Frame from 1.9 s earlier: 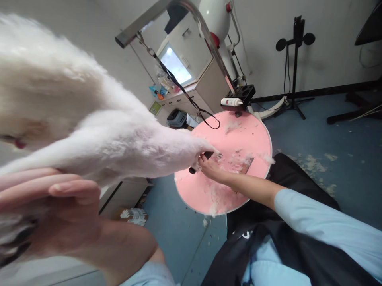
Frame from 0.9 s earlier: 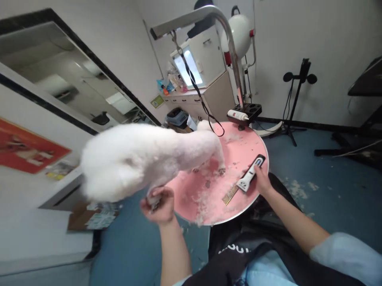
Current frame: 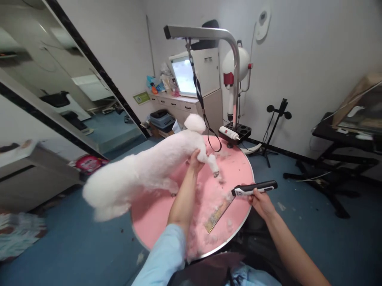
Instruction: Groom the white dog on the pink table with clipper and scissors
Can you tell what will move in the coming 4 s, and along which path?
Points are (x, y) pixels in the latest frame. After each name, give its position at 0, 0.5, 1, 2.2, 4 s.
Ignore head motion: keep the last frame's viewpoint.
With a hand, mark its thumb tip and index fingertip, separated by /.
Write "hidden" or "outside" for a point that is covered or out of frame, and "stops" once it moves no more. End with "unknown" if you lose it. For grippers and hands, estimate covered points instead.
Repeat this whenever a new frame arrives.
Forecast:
white dog: (154, 164) (164, 159) (166, 161) (171, 157) (173, 155)
black and white hair clipper: (254, 188) (218, 189) (235, 188) (225, 178) (215, 173)
left hand: (202, 149)/(204, 148) (200, 170)/(203, 169) (192, 172)/(193, 179) (194, 174)/(195, 168) (184, 165)/(186, 155)
right hand: (253, 188)/(252, 186) (213, 200)/(212, 193) (228, 194)/(227, 186) (213, 185)/(215, 176) (210, 175)/(211, 172)

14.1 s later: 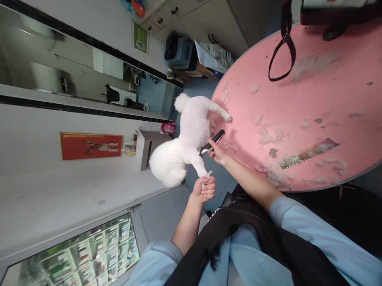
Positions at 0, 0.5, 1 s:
black and white hair clipper: (213, 142) (210, 149) (203, 138)
left hand: (210, 178)/(205, 183) (214, 185)/(207, 186) (217, 190)/(211, 191)
right hand: (207, 139)/(211, 146) (203, 148)/(208, 152) (196, 143)/(200, 142)

